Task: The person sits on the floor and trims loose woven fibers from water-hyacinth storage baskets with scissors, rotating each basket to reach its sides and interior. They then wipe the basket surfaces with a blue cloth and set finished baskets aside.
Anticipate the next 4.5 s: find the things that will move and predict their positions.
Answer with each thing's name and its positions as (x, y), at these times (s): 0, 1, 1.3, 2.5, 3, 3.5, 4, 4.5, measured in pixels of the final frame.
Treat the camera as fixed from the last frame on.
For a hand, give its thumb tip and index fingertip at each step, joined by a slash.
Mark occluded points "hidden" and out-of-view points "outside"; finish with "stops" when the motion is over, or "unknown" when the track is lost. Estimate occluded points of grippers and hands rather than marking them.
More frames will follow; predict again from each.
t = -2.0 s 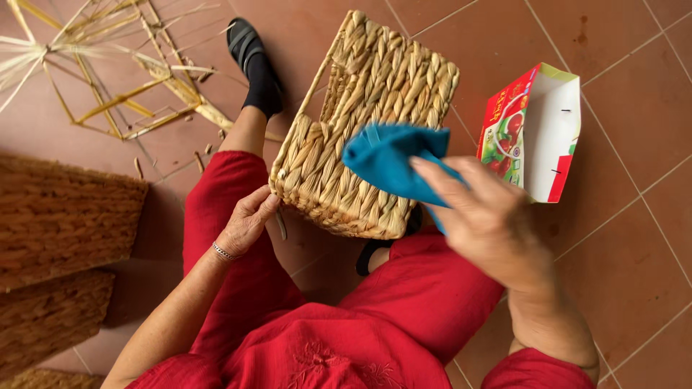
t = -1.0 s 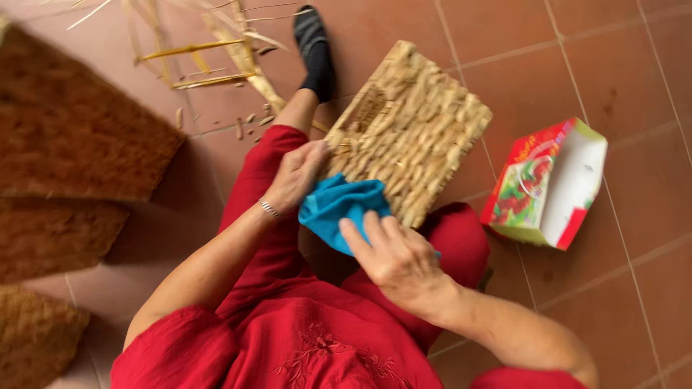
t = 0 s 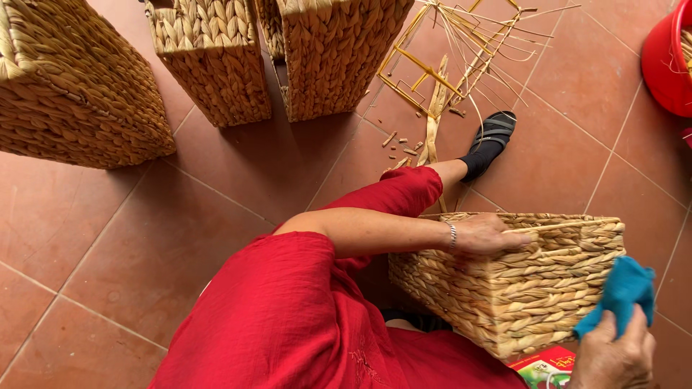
medium woven basket: (510, 279) outside outside outside outside stops
large woven basket: (78, 92) (78, 92) (78, 92) (78, 92) (78, 92) (47, 120) (10, 154) (14, 138)
blue cloth: (624, 294) (540, 250) (531, 194) (491, 154) (478, 137) (491, 151) (485, 153) (475, 158)
left hand: (531, 239)/(509, 249) (601, 177)/(596, 211) (548, 177)/(553, 197) outside unknown
right hand: (604, 324)/(628, 318) (528, 272)/(549, 268) (519, 227)/(538, 218) (495, 179)/(502, 164) (482, 166)/(484, 151) (496, 172)/(504, 162) (489, 172)/(497, 160) (480, 177)/(489, 160)

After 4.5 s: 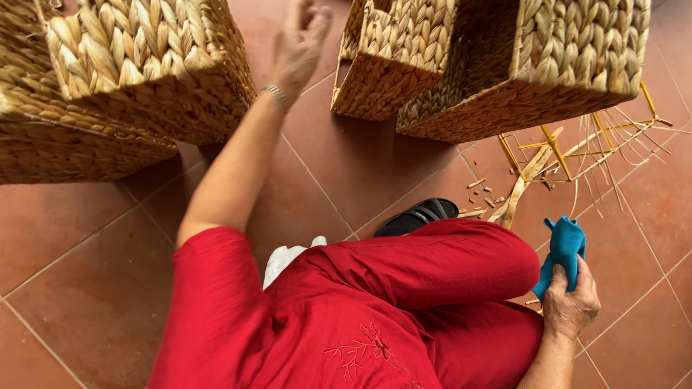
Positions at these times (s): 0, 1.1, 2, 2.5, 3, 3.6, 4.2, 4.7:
large woven basket: (530, 67) (530, 67) (537, 96) (567, 123) (536, 207) (518, 251) (466, 249) (390, 214)
blue cloth: (562, 251) (571, 271) (553, 262) (600, 250) (557, 311) (545, 334) (580, 331) (439, 372)
left hand: (328, 9)/(324, 7) (432, 46)/(419, 22) (485, 91)/(486, 104) (510, 142)/(500, 149) (448, 222)/(429, 230) (430, 272)/(443, 260) (393, 235)/(378, 247) (330, 167)/(330, 172)
right hand: (560, 270)/(576, 259) (565, 285)/(580, 278) (536, 270)/(555, 258) (576, 252)/(586, 246) (529, 299)/(542, 289) (468, 319)/(496, 312) (546, 319)/(586, 324) (396, 345)/(416, 355)

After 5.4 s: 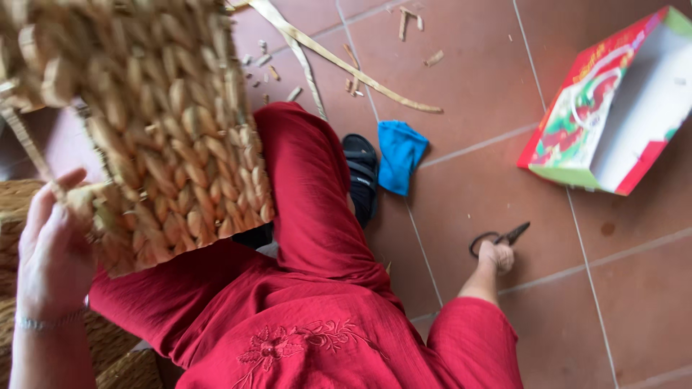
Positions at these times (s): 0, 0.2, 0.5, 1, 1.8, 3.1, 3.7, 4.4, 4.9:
large woven basket: (146, 130) (171, 112) (173, 81) (171, 69) (155, 71) (175, 46) (243, 14) (164, 40) (171, 38)
dark metal scissors: (502, 240) (491, 215) (407, 131) outside outside (122, 6) outside (129, 2) outside
left hand: (70, 215)/(87, 183) (81, 153)/(118, 156) (41, 50)/(67, 37) (84, 11)/(101, 7) (85, 28)/(92, 1) (104, 116)/(117, 115) (90, 88)/(131, 92) (138, 124)/(150, 120) (147, 125)/(154, 119)
right hand: (488, 240)/(506, 245) (481, 205)/(501, 213) (424, 131)/(443, 106) (207, 82)/outside (190, 65)/outside (257, 2)/outside outside (289, 10)/outside (244, 105)/(218, 45)

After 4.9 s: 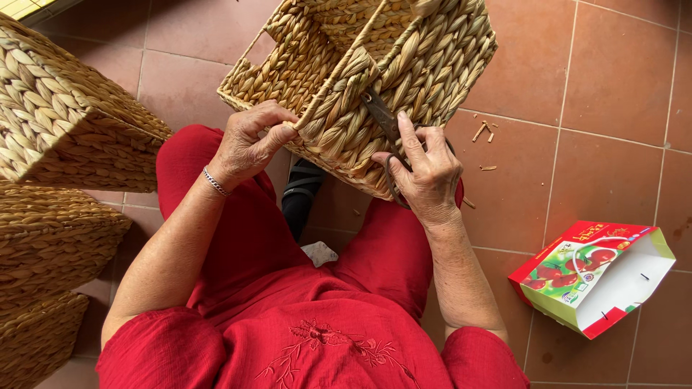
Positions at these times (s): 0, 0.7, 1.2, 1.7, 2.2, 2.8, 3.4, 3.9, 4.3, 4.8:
large woven basket: (362, 84) (365, 80) (365, 80) (365, 80) (369, 97) (362, 81) (352, 75) (386, 87) (399, 111) (398, 143)
dark metal scissors: (390, 130) (395, 161) (411, 163) (376, 153) (485, 142) (454, 125) (439, 116) (492, 180) (486, 202) (508, 210)
left hand: (294, 128)/(297, 123) (309, 131)/(308, 99) (363, 106)/(358, 103) (379, 82)/(381, 80) (315, 114)/(316, 119) (282, 46)/(284, 85) (297, 24)/(295, 66) (422, 195)/(422, 160) (331, 160)/(319, 136) (290, 123)/(287, 113)
right hand: (376, 156)/(400, 114) (378, 177)/(397, 136) (381, 180)/(409, 134) (360, 165)/(387, 121) (473, 147)/(477, 132) (432, 131)/(445, 112) (399, 120)/(437, 104) (503, 162)/(489, 171) (494, 186)/(474, 191) (504, 192)/(502, 199)

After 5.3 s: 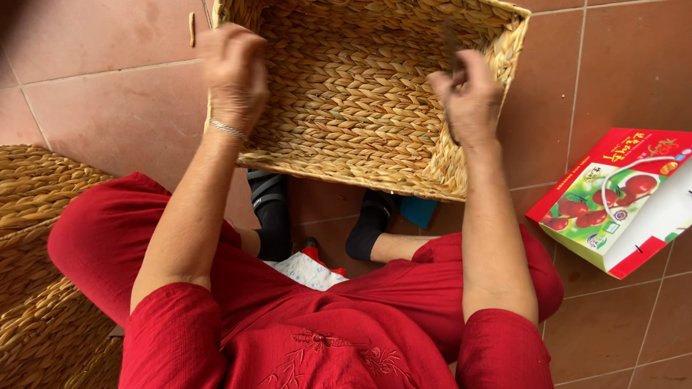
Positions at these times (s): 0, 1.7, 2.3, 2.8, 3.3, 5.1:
large woven basket: (362, 92) (362, 92) hidden hidden (361, 113) (356, 99)
dark metal scissors: (454, 73) (359, 92) (486, 63) (411, 159) (405, 162) (447, 150)
left hand: (251, 53)/(254, 44) (319, 106)/(336, 71) unknown
right hand: (438, 79)/(455, 64) (355, 100)/(371, 91) (453, 85)/(467, 56) (412, 171)/(410, 153) (406, 171)/(408, 158) (439, 183)/(449, 140)

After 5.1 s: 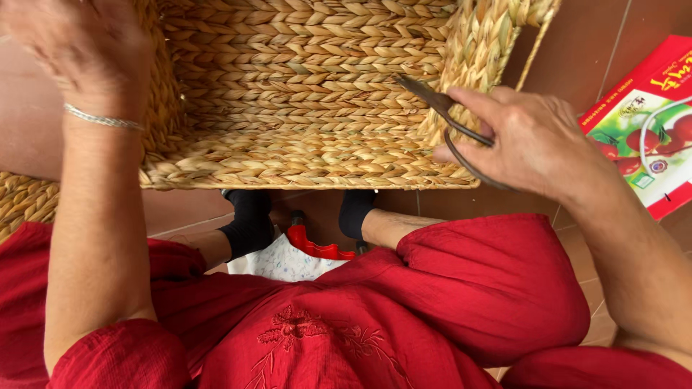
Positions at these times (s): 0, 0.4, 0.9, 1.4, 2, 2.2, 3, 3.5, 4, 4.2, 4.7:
dark metal scissors: (448, 110) (461, 176) (451, 178) (444, 176) (527, 117) (500, 129) (470, 122) (458, 140) (548, 147) (537, 136) (526, 58)
left hand: outside (407, 153)/(405, 147) (405, 152)/(410, 141) (409, 153)/(414, 142) (437, 134)/(432, 133) (450, 136)/(440, 135) (446, 120)/(437, 122) (423, 119)/(424, 118) (432, 87)/(433, 88) (462, 74)/(459, 75) (460, 74)/(455, 74)
right hand: (438, 159)/(450, 92) (455, 209)/(479, 163) (438, 209)/(471, 178) (426, 204)/(463, 183) (516, 176)/(533, 103) (523, 136)/(512, 103) (485, 139)/(490, 130) (467, 146)/(477, 137) (533, 160)/(549, 122) (523, 148)/(538, 114) (534, 53)/(508, 55)

